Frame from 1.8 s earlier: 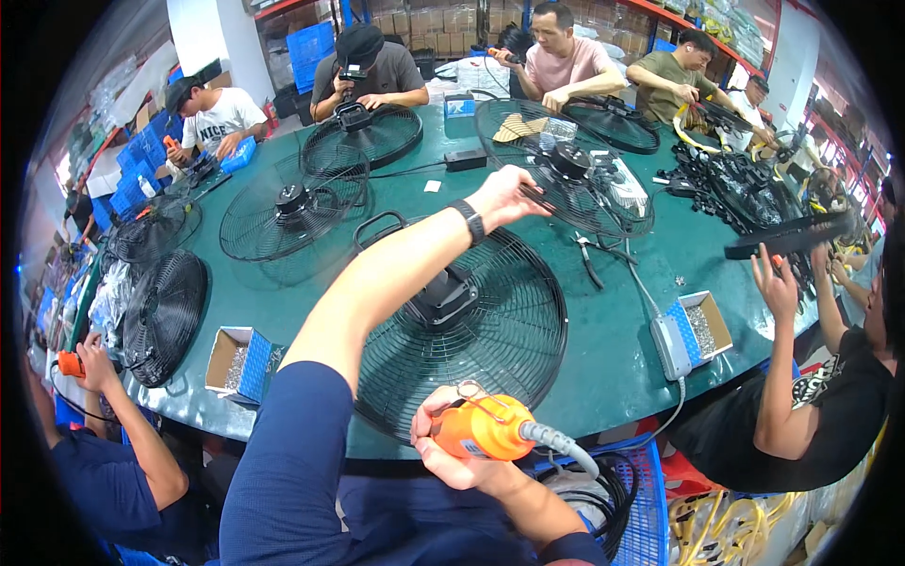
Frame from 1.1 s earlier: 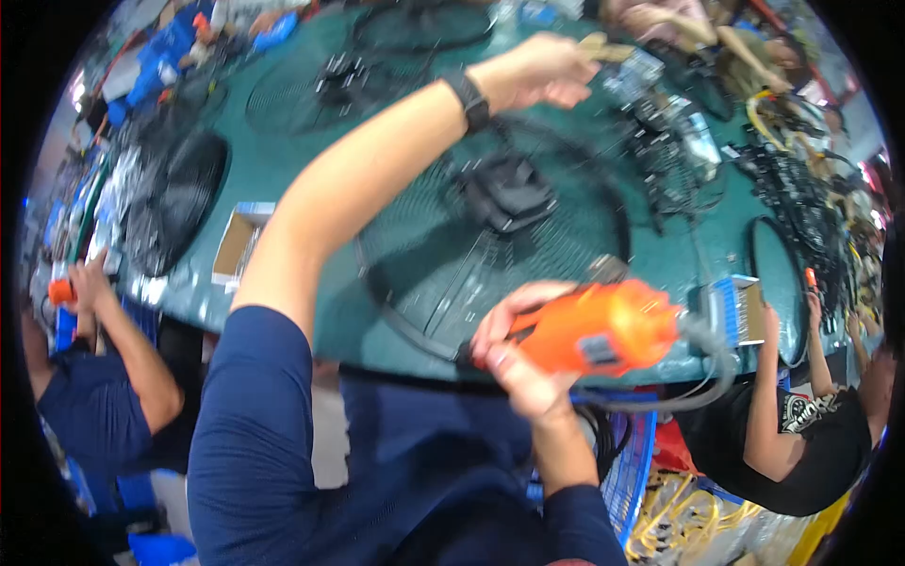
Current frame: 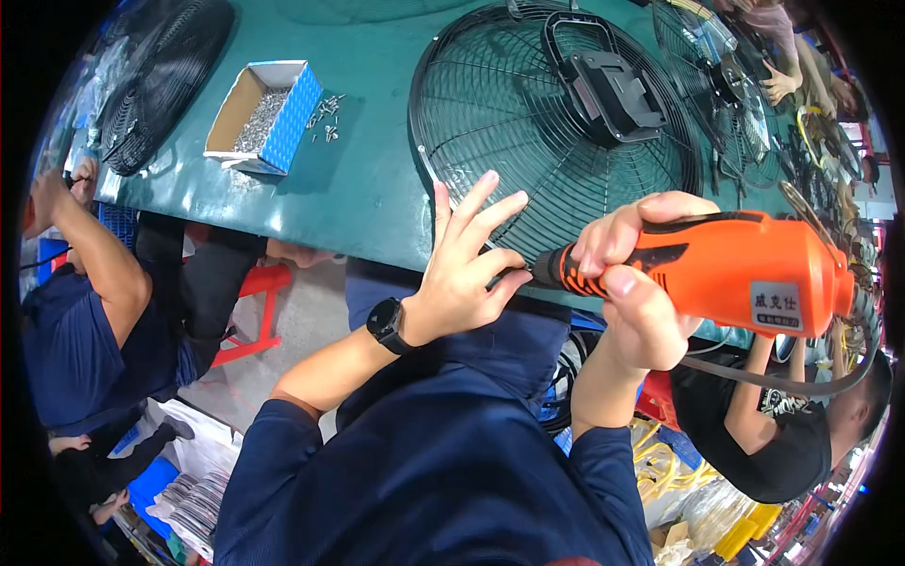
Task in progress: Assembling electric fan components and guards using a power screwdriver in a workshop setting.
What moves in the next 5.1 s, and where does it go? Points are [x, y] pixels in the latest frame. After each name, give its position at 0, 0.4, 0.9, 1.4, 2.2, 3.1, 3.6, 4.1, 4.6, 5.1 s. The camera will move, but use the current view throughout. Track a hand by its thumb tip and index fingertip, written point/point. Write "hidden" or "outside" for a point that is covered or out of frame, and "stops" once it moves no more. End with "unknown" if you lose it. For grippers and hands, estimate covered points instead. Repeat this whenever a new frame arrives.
orange power screwdriver: [707, 272] [694, 269] [684, 282] [667, 268] [729, 380] [750, 311] [746, 311] [745, 310] [750, 309] [750, 327]
left hand: [514, 277]/[508, 269] [515, 278]/[522, 251] [519, 279]/[538, 226] [513, 276]/[538, 221] [512, 295]/[527, 295] [518, 291]/[528, 278] [512, 299]/[520, 287] [384, 125]/[383, 120] [236, 92]/[239, 80] [249, 125]/[254, 119]
right hand: [621, 276]/[654, 191] [594, 275]/[632, 190] [596, 292]/[629, 206] [600, 297]/[653, 220] [701, 381]/[742, 340] [727, 297]/[755, 284] [740, 296]/[754, 282] [738, 298]/[753, 282] [739, 298]/[756, 277] [740, 315]/[758, 292]

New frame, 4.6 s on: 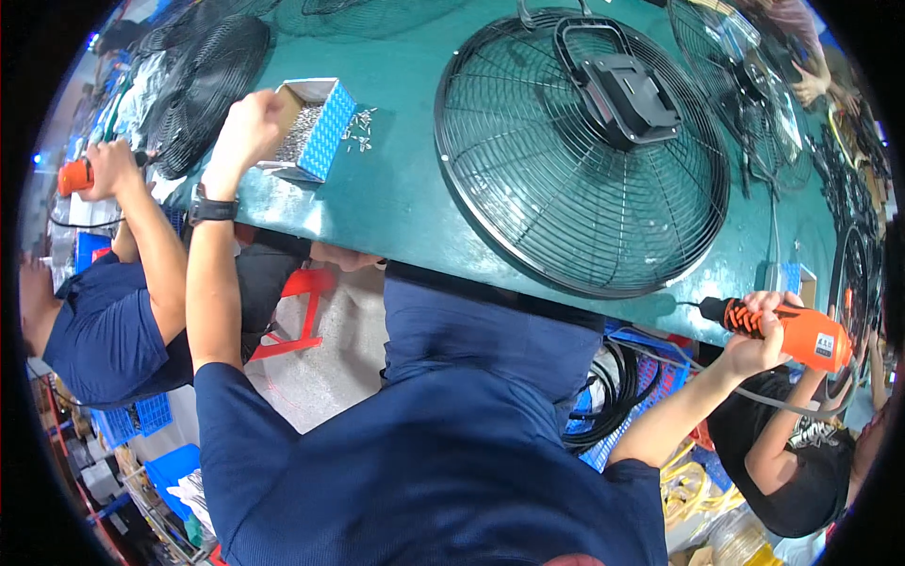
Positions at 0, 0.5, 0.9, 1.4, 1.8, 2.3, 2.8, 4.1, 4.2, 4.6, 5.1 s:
orange power screwdriver: [781, 328] [780, 348] [780, 355] [732, 406] [714, 391] [711, 380] [699, 354] [654, 245] [647, 243] [649, 261] [631, 262]
black fan guard with motor, handle and rim: [583, 153] [583, 153] [583, 153] [583, 153] [583, 153] [583, 153] [583, 153] [577, 170] [576, 170] [576, 178] [575, 187]
small silver screw: hidden hidden hidden hidden [547, 314] [551, 315] [565, 305] [507, 242] [505, 245] [514, 256] [511, 256]
left hand: [279, 108]/[281, 97] [293, 138]/[298, 132] [286, 124]/[289, 118] [529, 295]/[542, 292] [533, 301]/[545, 315] [536, 304]/[544, 316] [551, 297]/[568, 306] [514, 267]/[537, 216] [513, 267]/[537, 216] [511, 274]/[540, 218] [508, 278]/[537, 220]
right hand: [769, 317]/[788, 294] [770, 336]/[790, 310] [771, 344]/[790, 323] [732, 447]/[780, 386] [712, 426]/[773, 356] [705, 415]/[765, 343] [697, 383]/[753, 304] [605, 293]/[643, 193] [605, 299]/[638, 193] [626, 302]/[665, 209] [627, 319]/[638, 234]

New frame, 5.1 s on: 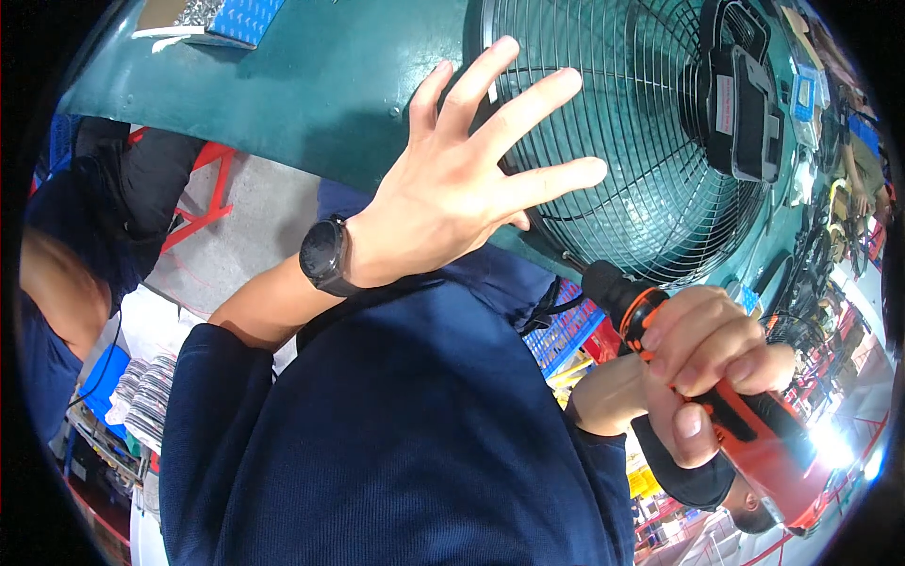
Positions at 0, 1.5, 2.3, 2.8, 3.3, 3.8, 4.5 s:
orange power screwdriver: [721, 396] [746, 259] stops
black fan guard with motor, handle and rim: [622, 134] [684, 124] [788, 263] [773, 230] [805, 208] [840, 224] [823, 215]
left hand: [508, 220]/[586, 180] [497, 185]/[506, 69] [662, 245]/[739, 134] [724, 98]/[740, 57] [645, 97]/[637, 80] [620, 82]/[615, 73] [614, 81]/[611, 77]
right hand: [683, 428]/[745, 386] [689, 105]/[740, 110] [774, 314]/[786, 256] [687, 358]/[721, 316] [742, 331]/[756, 303] [820, 283]/[816, 262] [816, 254]/[797, 253]

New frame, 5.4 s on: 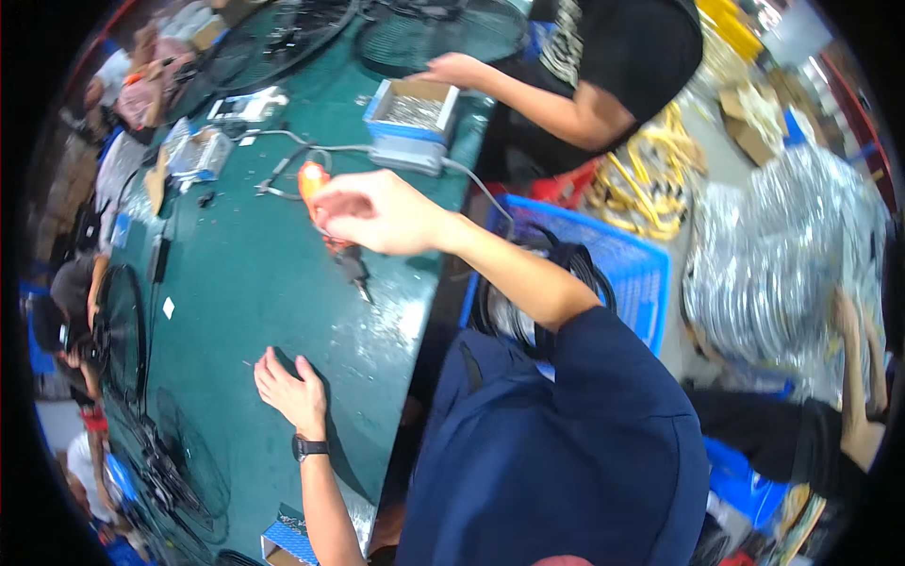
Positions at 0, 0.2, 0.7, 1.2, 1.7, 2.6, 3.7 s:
black fan rim ring: hidden hidden [545, 301] [656, 311] [683, 225] [137, 376] [227, 421]
left hand: [297, 361]/[268, 350] [293, 355]/[270, 343] [292, 357]/[270, 347] [290, 355]/[270, 345] [302, 368]/[278, 347] [229, 492]/[192, 496] [225, 521]/[165, 498]
right hand: [340, 227]/[321, 204] [504, 276]/[495, 261] [535, 324]/[550, 315] [668, 296]/[678, 292] [783, 321]/[794, 297] [277, 270]/[259, 264] [240, 208]/[224, 209]

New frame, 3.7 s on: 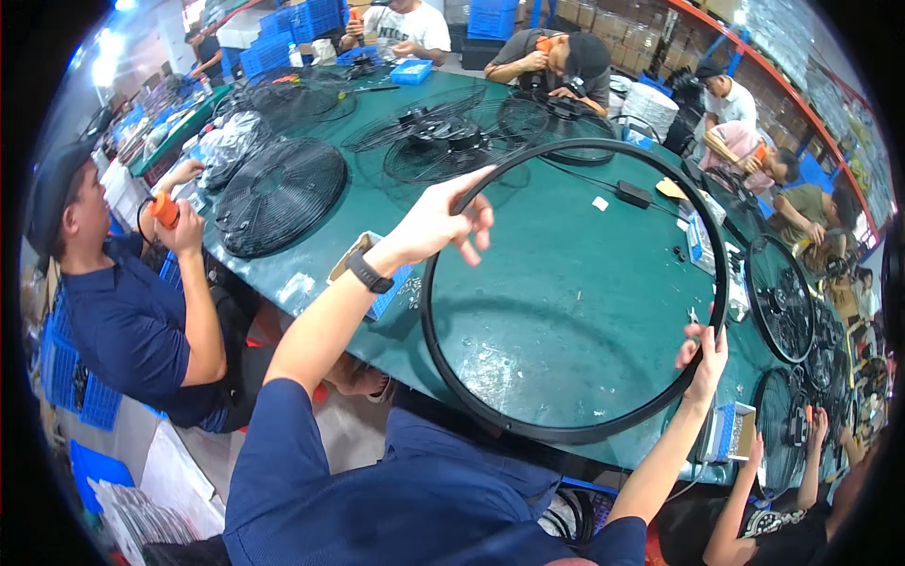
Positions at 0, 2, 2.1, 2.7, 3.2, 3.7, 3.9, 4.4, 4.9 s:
black fan rim ring: [575, 290] [598, 286] [605, 280] [595, 289] [593, 291] [593, 284] [593, 286] [586, 290] [582, 291]
left hand: [468, 238]/[499, 169] [482, 233]/[483, 202] [486, 244]/[487, 211] [479, 242]/[490, 220] [484, 247]/[491, 222] [468, 239]/[474, 215] [464, 232]/[474, 218] [461, 229]/[480, 226] [455, 224]/[477, 222]
right hand: [717, 331]/[710, 310] [690, 350]/[705, 329] [686, 349]/[708, 329] [699, 355]/[710, 337] [702, 355]/[708, 338] [710, 352]/[707, 325] [707, 355]/[704, 332] [712, 358]/[712, 331] [714, 350]/[708, 324]

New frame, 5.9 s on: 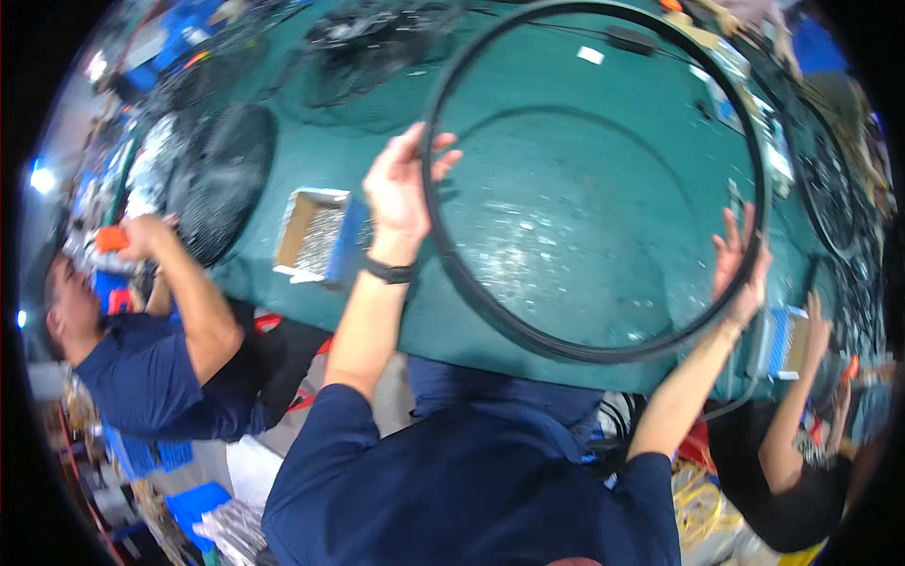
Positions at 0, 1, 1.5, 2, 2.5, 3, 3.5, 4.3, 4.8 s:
black fan rim ring: [594, 180] [648, 84] [629, 192] [622, 226] [660, 105] [621, 178] [611, 213] [594, 199] [575, 222]
left hand: [393, 140]/[427, 127] [395, 119]/[397, 80] [364, 118]/[394, 81] [356, 200]/[334, 107] [331, 115]/[353, 78] [324, 124]/[364, 99] [326, 131]/[361, 114] [391, 141]/[421, 136] [449, 188]/[443, 188]
right hand: [770, 258]/[760, 219] [769, 243]/[780, 224] [781, 237]/[792, 222] [781, 249]/[795, 235] [831, 267]/[811, 254] [824, 271]/[803, 233] [810, 270]/[791, 235] [777, 248]/[765, 227] [712, 241]/[713, 237]

